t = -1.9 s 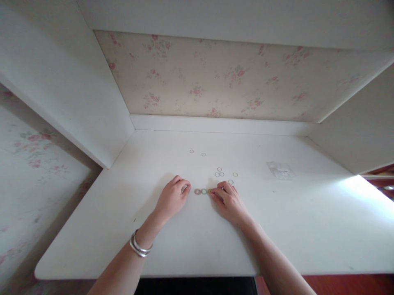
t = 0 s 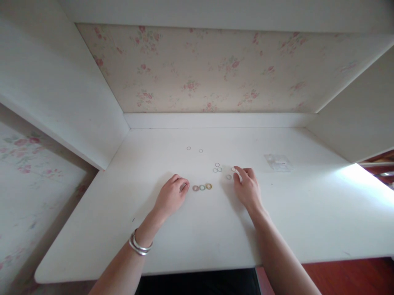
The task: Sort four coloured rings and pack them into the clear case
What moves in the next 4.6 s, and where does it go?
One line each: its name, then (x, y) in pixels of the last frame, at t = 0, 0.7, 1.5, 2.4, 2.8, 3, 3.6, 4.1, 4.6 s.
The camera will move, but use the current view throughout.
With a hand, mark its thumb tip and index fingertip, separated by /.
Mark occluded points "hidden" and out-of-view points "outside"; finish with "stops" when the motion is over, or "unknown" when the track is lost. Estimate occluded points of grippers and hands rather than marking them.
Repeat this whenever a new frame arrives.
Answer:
thin yellow ring: (233, 170) (236, 173) (207, 186) hidden hidden hidden hidden hidden hidden
thin blue-grey ring: (228, 177) (228, 177) (228, 177) (227, 180) (224, 182) (219, 184) (216, 186) stops
left hand: (188, 185)/(190, 186) (188, 186)/(190, 187) (188, 186)/(190, 188) (189, 186)/(191, 188) (190, 185)/(191, 187) (190, 185)/(191, 187) (205, 180)/(206, 182) (219, 172)/(219, 173) (216, 174)/(217, 176)
right hand: (236, 175)/(233, 168) (239, 174)/(236, 175) (214, 189)/(209, 189) (229, 182)/(227, 183) (227, 183)/(226, 185) (223, 185)/(220, 185) (230, 181)/(226, 181) (230, 181)/(225, 181) (224, 189)/(218, 188)

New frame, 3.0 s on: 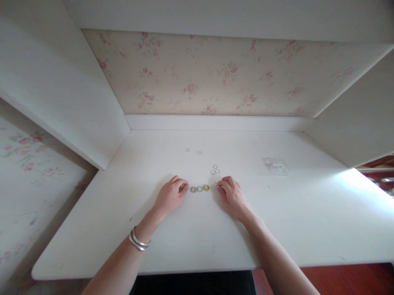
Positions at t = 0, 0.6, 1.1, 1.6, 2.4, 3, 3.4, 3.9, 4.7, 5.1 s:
thin blue-grey ring: (213, 172) (213, 172) (213, 171) (212, 177) (213, 185) (213, 185) hidden hidden hidden hidden
thin blue-grey ring: (217, 171) (217, 171) (217, 171) (217, 171) (217, 172) (216, 183) (211, 188) (211, 188) hidden hidden
thin blue-grey ring: (215, 166) (215, 166) (215, 166) (215, 166) (215, 166) (215, 166) (215, 166) (215, 166) (217, 168) (217, 183)
left hand: (187, 186)/(189, 188) (202, 181)/(203, 183) (216, 174)/(216, 175) (213, 176)/(214, 178) (202, 171)/(204, 173) (184, 179)/(186, 180) (184, 182)/(186, 183) stops
right hand: (220, 187)/(217, 186) (226, 183)/(223, 183) (226, 183)/(221, 183) (220, 190)/(214, 190) (224, 182)/(221, 172) (220, 183)/(217, 183) (213, 190)/(212, 188) (214, 190)/(212, 190) (219, 174)/(216, 175) (220, 185)/(216, 186)

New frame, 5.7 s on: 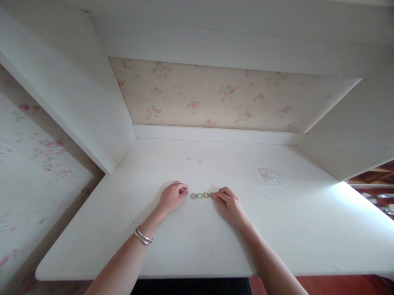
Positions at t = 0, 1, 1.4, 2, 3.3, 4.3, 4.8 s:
small thin grey ring: (189, 159) (189, 159) (189, 159) (204, 183) hidden hidden hidden
small thin grey ring: (200, 161) (200, 161) (200, 161) (200, 161) (200, 161) (220, 174) (212, 195)
left hand: (186, 190)/(188, 191) (186, 181)/(188, 181) (190, 162)/(190, 159) (203, 181)/(204, 183) (189, 183)/(190, 184) (189, 185)/(191, 186) (189, 186)/(191, 187)
right hand: (217, 196)/(212, 198) (222, 191)/(219, 192) (225, 188)/(221, 190) (225, 188)/(221, 189) (215, 180)/(212, 178) (222, 176)/(219, 176) (217, 197)/(214, 196)

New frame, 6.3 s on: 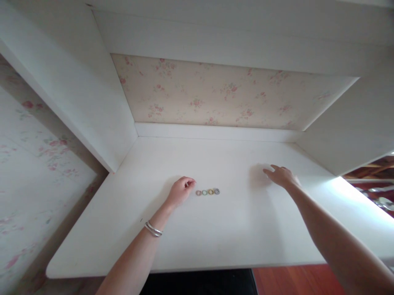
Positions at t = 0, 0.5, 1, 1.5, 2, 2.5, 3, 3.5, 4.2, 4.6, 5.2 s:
clear plastic compartment case: (275, 172) (251, 164) (192, 176) (199, 177) (197, 172) (203, 174) stops
clear plastic case lid: (275, 170) (251, 163) (193, 174) (200, 175) (243, 171) (242, 175) (239, 178) stops
left hand: (194, 183)/(196, 183) (195, 181)/(195, 179) (200, 186)/(189, 165) (204, 188)/(195, 169) (204, 179)/(196, 164) (204, 184)/(198, 169) (202, 186)/(196, 169) (193, 186)/(192, 181) (193, 187)/(193, 184) (195, 188)/(197, 190) (200, 194)/(201, 194)
right hand: (264, 169)/(271, 166) (245, 164)/(249, 159) (196, 182)/(192, 171) (209, 180)/(204, 170) (248, 170)/(245, 171) (248, 174)/(244, 175) (236, 179)/(232, 177) (220, 195)/(216, 194) (220, 192)/(216, 193) (220, 187)/(217, 188) (214, 177)/(211, 178)

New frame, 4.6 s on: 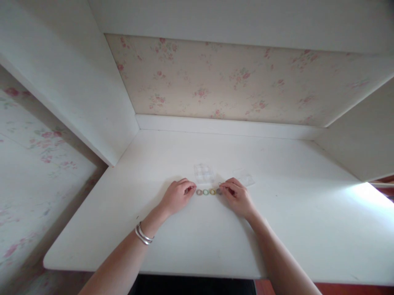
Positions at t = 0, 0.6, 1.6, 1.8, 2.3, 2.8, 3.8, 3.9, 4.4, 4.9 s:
left hand: (195, 188)/(197, 190) (200, 194)/(201, 194) (201, 191)/(202, 191) (201, 183)/(203, 183) (201, 179)/(203, 177) (193, 186)/(197, 185) (199, 197)/(201, 198) (199, 197)/(201, 199) (197, 184)/(198, 186) (202, 176)/(204, 177)
right hand: (222, 187)/(219, 188) (217, 176)/(213, 176) (221, 178)/(217, 179) (222, 178)/(218, 178) (221, 181)/(217, 181) (204, 197)/(200, 196) (207, 179)/(204, 178) (209, 179)/(205, 178) (205, 195)/(202, 194) (203, 198)/(201, 200)

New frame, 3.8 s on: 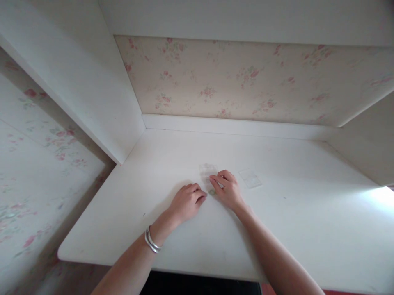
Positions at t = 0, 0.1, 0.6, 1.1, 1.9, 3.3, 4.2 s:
stack of pink rings: (206, 193) (206, 194) (205, 195) (206, 189) (208, 179) stops
stack of green rings: (212, 193) (212, 193) (212, 193) (212, 193) (212, 193) (214, 193) (208, 167)
left hand: (205, 198)/(207, 198) (205, 197)/(207, 199) (203, 184)/(204, 186) (208, 176)/(210, 177) (207, 199)/(207, 202) (214, 195)/(215, 198) (205, 168)/(207, 169)
right hand: (213, 180)/(210, 178) (215, 179)/(211, 178) (211, 195)/(208, 194) (209, 198)/(207, 201) (217, 178)/(214, 177) (228, 179)/(223, 179) (218, 196)/(215, 199)

